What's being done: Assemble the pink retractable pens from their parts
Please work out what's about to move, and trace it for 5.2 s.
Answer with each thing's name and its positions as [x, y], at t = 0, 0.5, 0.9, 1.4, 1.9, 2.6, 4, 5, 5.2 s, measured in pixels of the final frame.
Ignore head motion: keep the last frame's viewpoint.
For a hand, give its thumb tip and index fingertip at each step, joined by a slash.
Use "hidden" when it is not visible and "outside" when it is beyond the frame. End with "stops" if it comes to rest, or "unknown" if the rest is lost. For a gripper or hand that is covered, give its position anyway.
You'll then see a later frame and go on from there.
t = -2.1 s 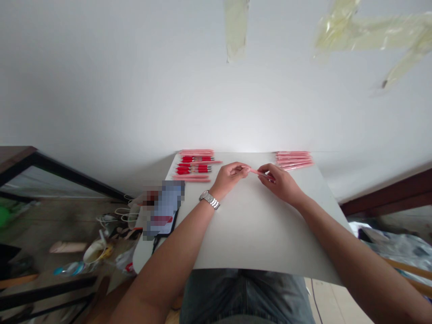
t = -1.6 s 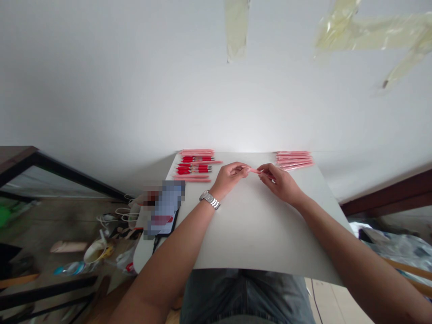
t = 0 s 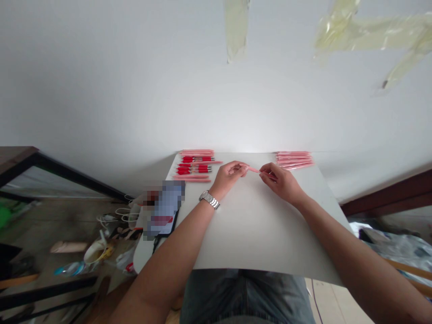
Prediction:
pink pen tip section: [252, 169] [250, 168] [248, 166] [246, 165] [245, 164] [236, 164] [236, 167] stops
left hand: [248, 167]/[249, 169] [247, 166]/[247, 167] [245, 164]/[246, 165] [243, 164]/[244, 163] [242, 162]/[243, 162] [232, 157]/[234, 163] [242, 171]/[240, 159] [241, 173]/[240, 168] [240, 172]/[240, 167]

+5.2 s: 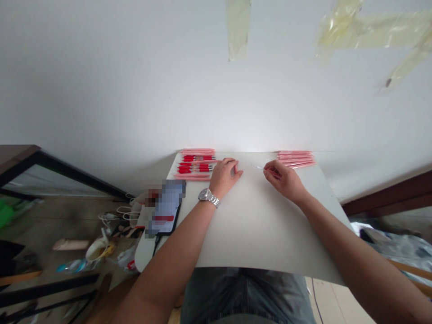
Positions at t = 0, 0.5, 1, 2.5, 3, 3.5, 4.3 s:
left hand: [241, 172]/[241, 166] [241, 171]/[240, 163] [243, 167]/[244, 160] [240, 164]/[241, 164] stops

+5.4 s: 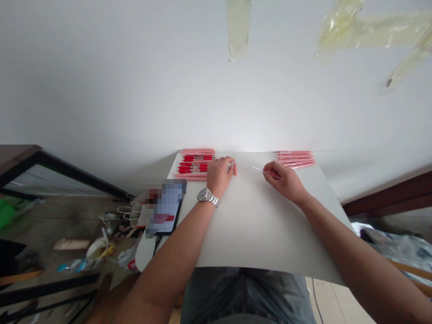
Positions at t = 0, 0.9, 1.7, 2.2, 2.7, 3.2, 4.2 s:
white ink refill: [257, 168] [257, 167] [257, 167] [256, 168] [256, 172] [253, 168] [244, 165]
left hand: [232, 167]/[235, 163] [232, 169]/[236, 168] [233, 164]/[236, 160] [250, 170]/[251, 166] [253, 172]/[252, 171] [248, 166]/[245, 166] [236, 157]/[232, 160]

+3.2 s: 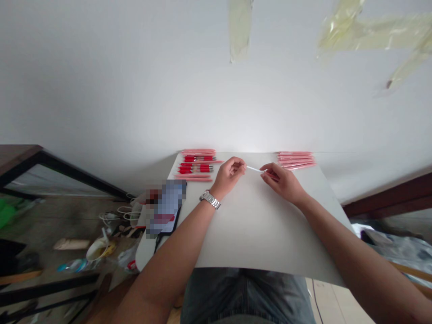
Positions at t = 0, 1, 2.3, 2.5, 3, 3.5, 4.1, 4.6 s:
white ink refill: [253, 168] [244, 166] [247, 171] [247, 171] [251, 168] [250, 170] [248, 173] [245, 178]
left hand: [248, 167]/[245, 167] [236, 158]/[232, 161] [243, 162]/[239, 162] [243, 162]/[239, 162] [241, 163]/[236, 157] [233, 160]/[233, 159] [233, 161]/[234, 160] [251, 177]/[254, 173]
right hand: [264, 176]/[262, 172] [265, 173]/[264, 171] [258, 183]/[259, 185] [258, 183]/[258, 185] [260, 181]/[262, 183] [261, 181]/[265, 185] [260, 179]/[266, 184] [263, 177]/[269, 182]

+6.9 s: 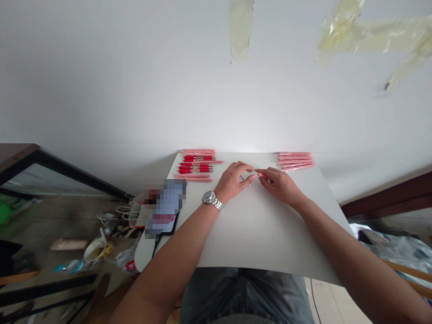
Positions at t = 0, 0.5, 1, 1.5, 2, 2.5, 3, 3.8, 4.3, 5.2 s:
left hand: [254, 177]/[254, 173] [256, 179]/[256, 177] [249, 171]/[249, 171] [247, 169]/[248, 169] [247, 171]/[248, 170] [241, 167]/[243, 166] [241, 167]/[244, 166] [241, 166]/[244, 166] [246, 169]/[247, 167] [241, 166]/[243, 166]
right hand: [262, 179]/[254, 173] [260, 181]/[252, 173] [262, 177]/[259, 169] [265, 173]/[263, 169] stops

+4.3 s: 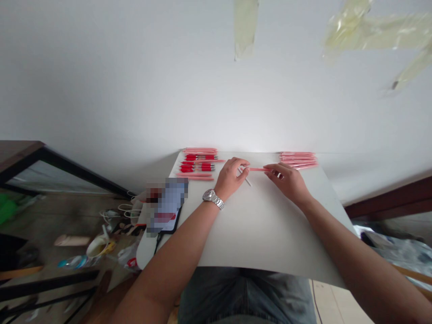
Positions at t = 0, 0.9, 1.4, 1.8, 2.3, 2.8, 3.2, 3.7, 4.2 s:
left hand: [248, 169]/[250, 167] [243, 165]/[245, 165] [243, 165]/[245, 165] [242, 165]/[245, 165] [243, 166]/[246, 165] [249, 169]/[250, 168] [249, 168]/[250, 168] [248, 167]/[249, 169] [238, 162]/[241, 163]

